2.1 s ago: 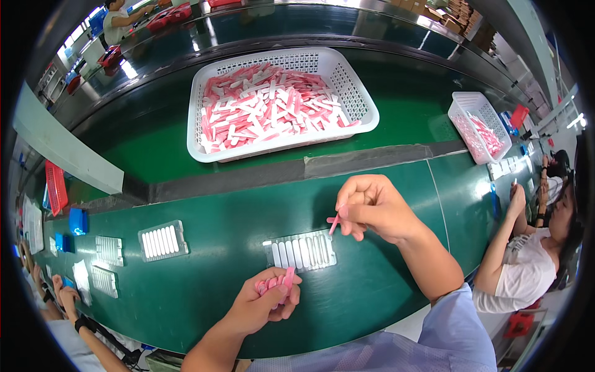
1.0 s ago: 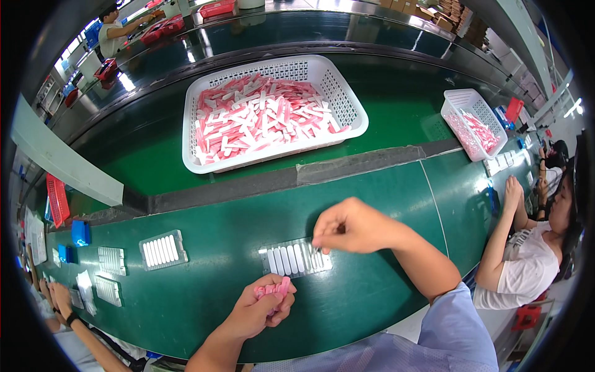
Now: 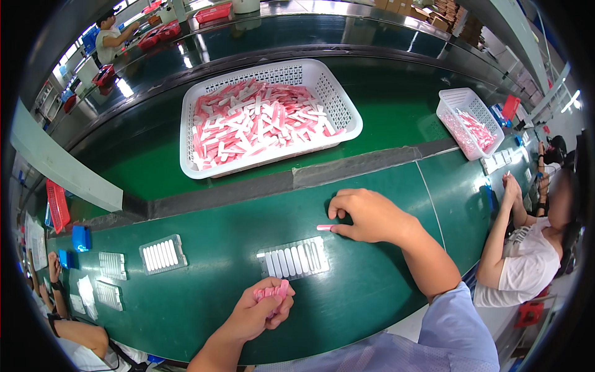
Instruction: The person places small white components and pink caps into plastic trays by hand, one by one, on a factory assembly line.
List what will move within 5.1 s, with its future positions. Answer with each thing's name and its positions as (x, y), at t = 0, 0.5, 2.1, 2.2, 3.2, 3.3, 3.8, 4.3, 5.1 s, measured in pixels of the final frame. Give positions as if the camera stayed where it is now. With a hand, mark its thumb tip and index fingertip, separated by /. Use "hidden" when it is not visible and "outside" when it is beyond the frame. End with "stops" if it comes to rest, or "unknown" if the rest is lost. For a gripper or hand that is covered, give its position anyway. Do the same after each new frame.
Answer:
clear slotted plastic tray: (294, 259) (294, 259) (294, 259) (294, 259) (294, 261) (292, 258) (213, 250) (191, 253) (189, 256)
clear slotted plastic tray: (110, 296) (110, 296) (110, 296) (110, 296) (110, 296) (110, 296) (110, 296) (110, 296) (112, 310)
bunch of pink and white pieces: (271, 292) (272, 292) (273, 297) (271, 297) (276, 302) (286, 302) (299, 306) (227, 286) (139, 317)
left hand: (283, 295)/(291, 292) (282, 297)/(291, 292) (285, 289)/(301, 286) (285, 290)/(301, 287) (292, 304)/(295, 304) (304, 305)/(305, 306) (319, 315)/(320, 317) (232, 285)/(231, 279) (140, 317)/(129, 296)
right hand: (340, 224)/(341, 215) (338, 228)/(338, 211) (302, 270)/(302, 273) (303, 267)/(303, 269) (328, 271)/(316, 238) (326, 271)/(313, 237) (252, 260)/(236, 224) (233, 259)/(215, 217) (226, 259)/(217, 227)

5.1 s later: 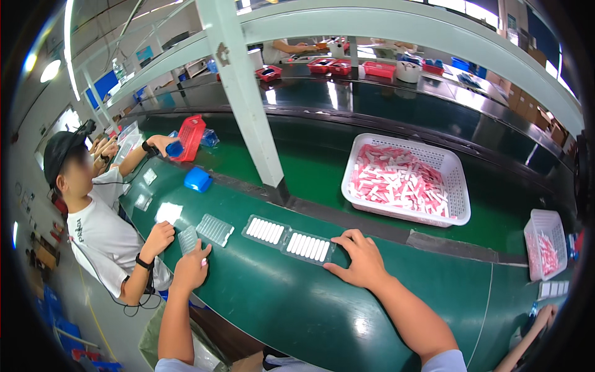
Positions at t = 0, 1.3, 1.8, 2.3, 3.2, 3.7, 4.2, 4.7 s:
clear slotted plastic tray: (190, 241) (357, 325) (357, 325) (355, 326) (358, 321) stops
clear slotted plastic tray: (215, 230) (213, 231) (275, 298) (305, 308) stops
bunch of pink and white pieces: (204, 262) (218, 254) (275, 339) (294, 334) (310, 329) (312, 338) (305, 341) (291, 326)
small pink and white piece: hidden hidden hidden hidden hidden hidden (316, 340) (340, 294)
left hand: (205, 263)/(210, 244) (220, 255)/(220, 237) (278, 332)/(286, 315) (308, 326)/(315, 310) (321, 333)/(337, 313) (326, 340)/(341, 341) (321, 343)/(334, 348) (305, 329)/(317, 327)
right hand: (329, 266)/(337, 241) (338, 253)/(341, 242) (347, 246)/(350, 236) (371, 345)/(364, 326) (360, 340)/(375, 315) (335, 327)/(333, 324) (323, 335)/(327, 332) (348, 295)/(347, 296)

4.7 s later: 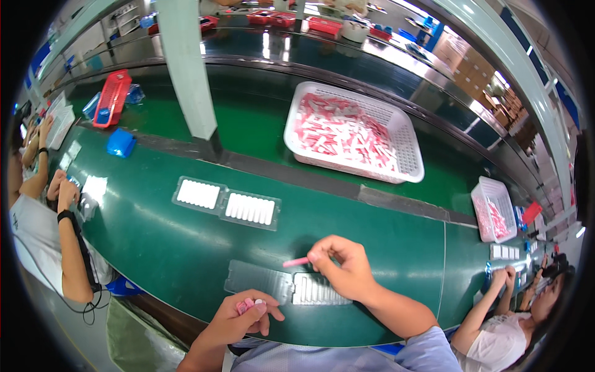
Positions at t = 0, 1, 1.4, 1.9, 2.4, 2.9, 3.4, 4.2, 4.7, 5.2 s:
clear slotted plastic tray: (250, 209) (250, 209) (250, 209) (250, 209) (251, 208) (311, 217) (325, 219) (323, 217) (333, 220) (333, 220)
bunch of pink and white pieces: (249, 305) (246, 288) (246, 287) (245, 287) (243, 287) (229, 295) (286, 217) (298, 217) (291, 203) (285, 194)
small pink and white piece: hidden hidden hidden hidden hidden hidden hidden (337, 220) (523, 16) hidden
left hand: (266, 306)/(278, 301) (254, 286)/(263, 278) (254, 285)/(263, 279) (254, 286)/(264, 277) (252, 285)/(262, 279) (249, 295)/(243, 295) (305, 235)/(293, 217) (318, 237)/(311, 204) (307, 209)/(303, 210) (302, 202)/(299, 201)
right hand: (307, 263)/(306, 263) (258, 228)/(257, 223) (260, 225)/(258, 224) (259, 234)/(256, 224) (258, 227)/(257, 218) (320, 236)/(316, 225) (330, 245)/(328, 237) (337, 212)/(336, 204) (526, 26)/(528, 22) (535, 79)/(545, 57)

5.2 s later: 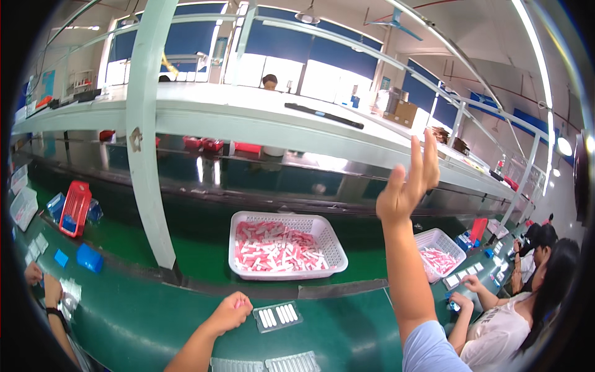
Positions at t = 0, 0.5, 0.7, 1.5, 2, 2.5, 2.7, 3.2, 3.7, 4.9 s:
clear slotted plastic tray: (278, 316) (278, 316) (278, 316) (278, 316) (279, 311) (278, 314) (279, 313) (277, 315) (275, 315) (101, 303)
bunch of pink and white pieces: (239, 303) (254, 310) (258, 314) (235, 309) (236, 308) (238, 312) (244, 312) (250, 314) (246, 303) (217, 361)
small pink and white piece: hidden (266, 304) (268, 310) (330, 281) (337, 264) (309, 272) (290, 303) (279, 314) hidden hidden
left hand: (254, 307)/(251, 307) (273, 312)/(276, 318) (276, 316)/(277, 326) (255, 317)/(247, 312) (258, 322)/(250, 307) (262, 329)/(253, 307) (265, 333)/(256, 304) (269, 336)/(260, 308) (265, 318)/(258, 300) (227, 356)/(235, 355)
right hand: (396, 169)/(407, 141) (279, 308)/(276, 296) (276, 306)/(274, 303) (336, 273)/(337, 273) (345, 258)/(345, 263) (323, 270)/(323, 273) (290, 297)/(292, 297) (283, 313)/(274, 307) (298, 327)/(287, 299) (284, 361)/(274, 344)

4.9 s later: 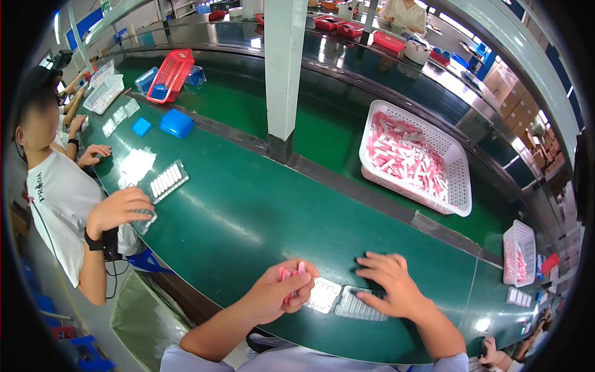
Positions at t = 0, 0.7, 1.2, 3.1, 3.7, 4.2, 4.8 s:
bunch of pink and white pieces: (292, 277) (304, 298) (305, 303) (312, 309) (318, 314) (319, 329) (322, 319)
small pink and white piece: hidden hidden (369, 290) (357, 297) (357, 297) (350, 300) (349, 300)
small pink and white piece: hidden hidden (315, 302) (356, 302) stops
small pink and white piece: hidden hidden hidden (331, 305) (366, 295) (357, 302) (359, 303)
left hand: (309, 275)/(317, 276) (318, 299)/(327, 291) (319, 308)/(329, 293) (325, 309)/(331, 303) (335, 315)/(343, 304) (330, 324)/(344, 309) (337, 321)/(346, 315)
right hand: (360, 296)/(361, 273) (357, 311)/(362, 291) (370, 297)/(374, 292) (358, 316)/(363, 305) (376, 296)/(374, 295) (359, 300)/(360, 284) (356, 315)/(356, 307)

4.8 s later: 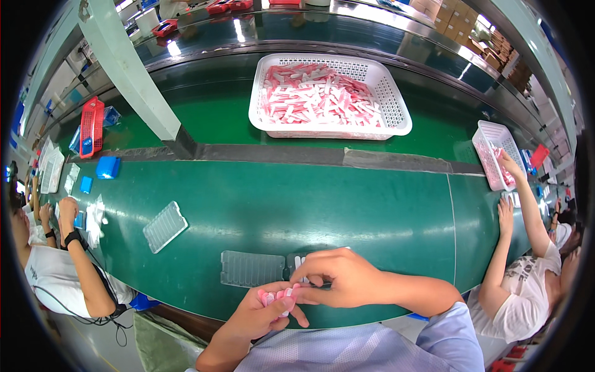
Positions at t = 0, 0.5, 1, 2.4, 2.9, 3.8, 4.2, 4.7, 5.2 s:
bunch of pink and white pieces: (277, 298) (261, 294) (274, 296) (279, 296) (269, 293) (288, 297) (285, 295) (278, 293) (281, 293)
small pink and white piece: (295, 292) (322, 264) hidden hidden (317, 269) stops
small pink and white piece: hidden (272, 290) (294, 291) hidden (324, 269) stops
small pink and white piece: hidden hidden hidden (297, 287) (331, 267) stops
small pink and white piece: hidden hidden hidden hidden (283, 286) (312, 285) (337, 251) (338, 255) (337, 269)
left hand: (290, 296)/(304, 286) (270, 293)/(282, 274) (289, 296)/(302, 283) (296, 294)/(309, 284) (282, 293)/(295, 281) (302, 293)/(313, 288) (299, 293)/(310, 287) (288, 288)/(300, 285) (292, 289)/(303, 284)
right hand: (304, 285)/(300, 277) (326, 271)/(319, 261) (306, 280)/(302, 273) (315, 282)/(309, 269) (339, 284)/(338, 274) (332, 285)/(319, 279) (347, 253)/(346, 248) (348, 264)/(347, 261) (336, 261)/(328, 239)

